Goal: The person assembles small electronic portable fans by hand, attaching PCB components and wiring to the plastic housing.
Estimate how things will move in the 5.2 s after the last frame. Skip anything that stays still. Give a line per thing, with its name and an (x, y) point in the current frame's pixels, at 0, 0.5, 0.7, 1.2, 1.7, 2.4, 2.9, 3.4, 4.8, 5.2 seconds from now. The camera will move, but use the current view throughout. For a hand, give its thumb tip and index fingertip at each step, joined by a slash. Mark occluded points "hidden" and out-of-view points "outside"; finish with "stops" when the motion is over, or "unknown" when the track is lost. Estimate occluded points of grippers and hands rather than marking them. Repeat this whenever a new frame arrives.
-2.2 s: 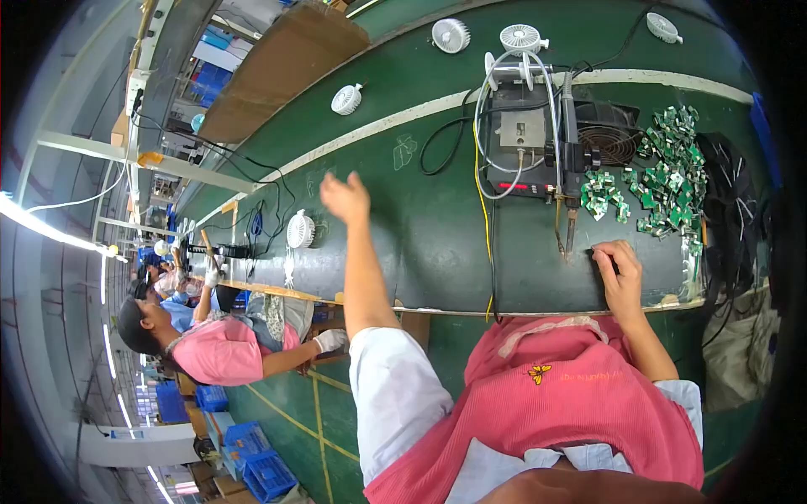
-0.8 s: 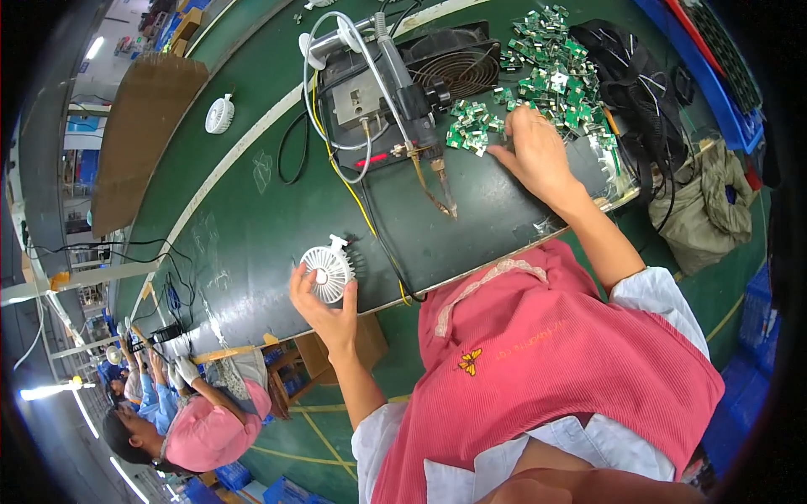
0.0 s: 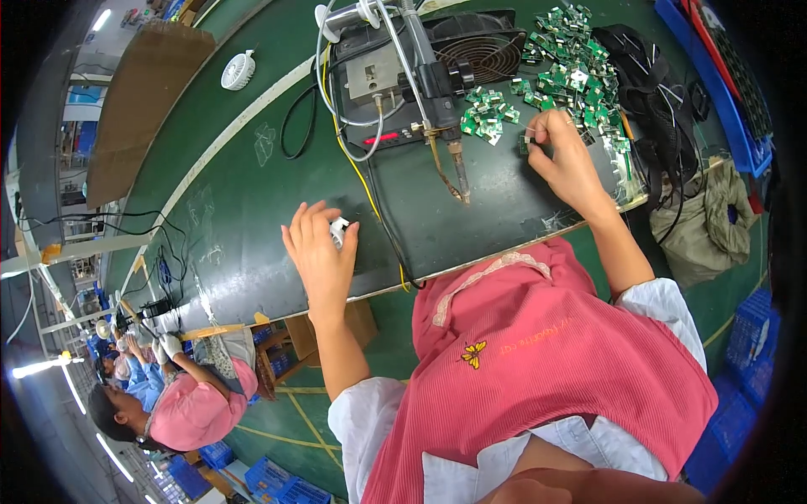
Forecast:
white mini fan head: (337, 234) (335, 259) (332, 259) (330, 260) (327, 260) (431, 284) (471, 266) (477, 260) stops
small green circuit board: (525, 144) (510, 177) (509, 181) (506, 187) (500, 193) (486, 201) (483, 207) (475, 209) stops
left hand: (350, 228)/(330, 211) (350, 219)/(347, 215) (348, 221)/(345, 217) (348, 225)/(347, 220) (343, 224)/(340, 223) (419, 243)/(415, 241) (453, 227)/(451, 226) (459, 223)/(456, 225) stops
right hand: (536, 145)/(544, 135) (517, 183)/(531, 171) (517, 186)/(531, 175) (514, 189)/(527, 181) (507, 203)/(521, 195) (500, 210)/(507, 208) (492, 223)/(503, 215) (486, 228)/(498, 219) stops

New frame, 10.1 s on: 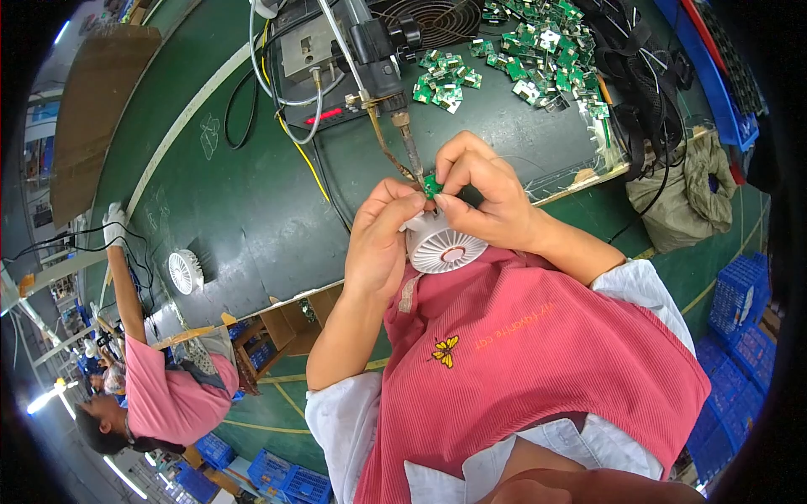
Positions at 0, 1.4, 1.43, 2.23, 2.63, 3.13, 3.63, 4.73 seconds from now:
white mini fan head: (445, 243) (448, 249) (448, 249) (260, 238) (185, 105) (180, 100) (178, 81) (178, 81)
small green circuit board: (432, 185) (434, 190) (433, 190) (239, 207) (164, 88) hidden hidden hidden
white mini fan head: (185, 271) (185, 271) (185, 271) (185, 271) (185, 271) (185, 271) (185, 271) (272, 236)
left hand: (416, 196)/(414, 200) (418, 202)/(418, 202) (419, 202)/(418, 203) (221, 227)/(220, 231) (163, 101)/(166, 101) (208, 89)/(197, 87) (217, 102)/(194, 103) (310, 241)/(274, 219)
right hand: (442, 204)/(455, 192) (443, 207)/(455, 197) (442, 207)/(454, 198) (469, 132)/(482, 128) (451, 142)/(463, 130) (454, 133)/(471, 125) (457, 134)/(470, 131) (496, 139)/(512, 135)

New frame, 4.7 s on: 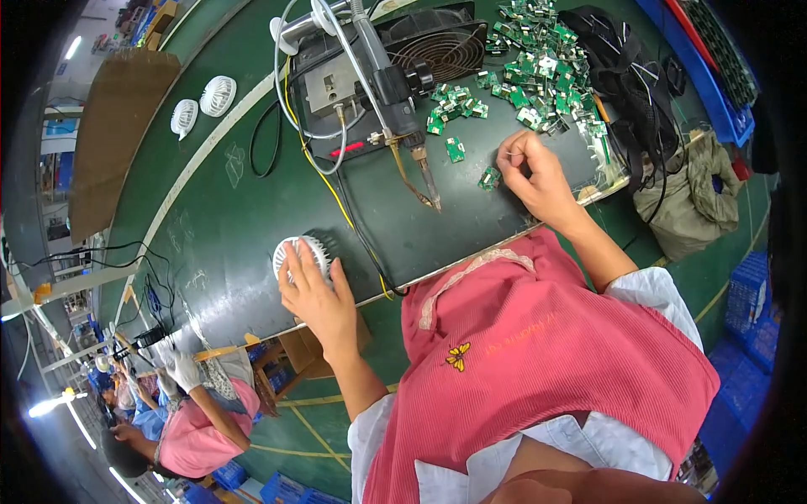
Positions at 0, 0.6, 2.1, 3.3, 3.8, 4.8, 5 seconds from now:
white mini fan head: (300, 258) (314, 262) (332, 295) (451, 288) (460, 274) stops
small green circuit board: (489, 179) hidden (490, 177) (452, 177) (453, 203) (450, 214) (450, 211)
left hand: (335, 264)/(301, 243) (331, 273)/(297, 256) (271, 298)/(267, 300) (428, 243)/(431, 242) (422, 234)/(429, 231) stops
right hand: (506, 164)/(520, 160) (488, 199)/(496, 183) (516, 181)/(511, 170) (471, 177)/(475, 169) (467, 205)/(484, 191) (465, 234)/(472, 223) (463, 231)/(471, 223)

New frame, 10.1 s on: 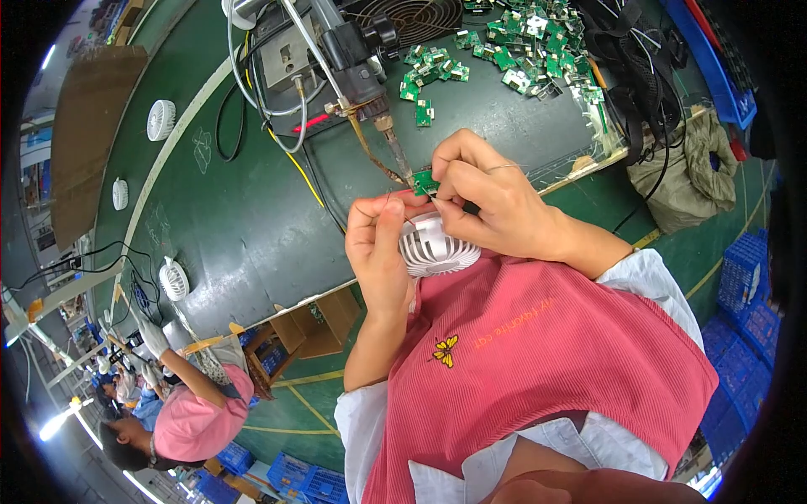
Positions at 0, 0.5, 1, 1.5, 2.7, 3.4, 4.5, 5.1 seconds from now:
white mini fan head: (438, 244) (437, 245) (439, 244) (434, 251) (432, 252) (430, 249) (432, 253) (427, 265)
small green circuit board: (425, 183) (425, 183) (425, 184) (438, 184) (427, 184) (422, 183) (425, 187) (425, 199)
left hand: (391, 203)/(396, 206) (388, 204)/(393, 206) (391, 203)/(396, 205) (397, 210)/(402, 205) (408, 201)/(407, 206) (407, 198)/(403, 202) (407, 200)/(407, 201) (411, 214)/(410, 218)

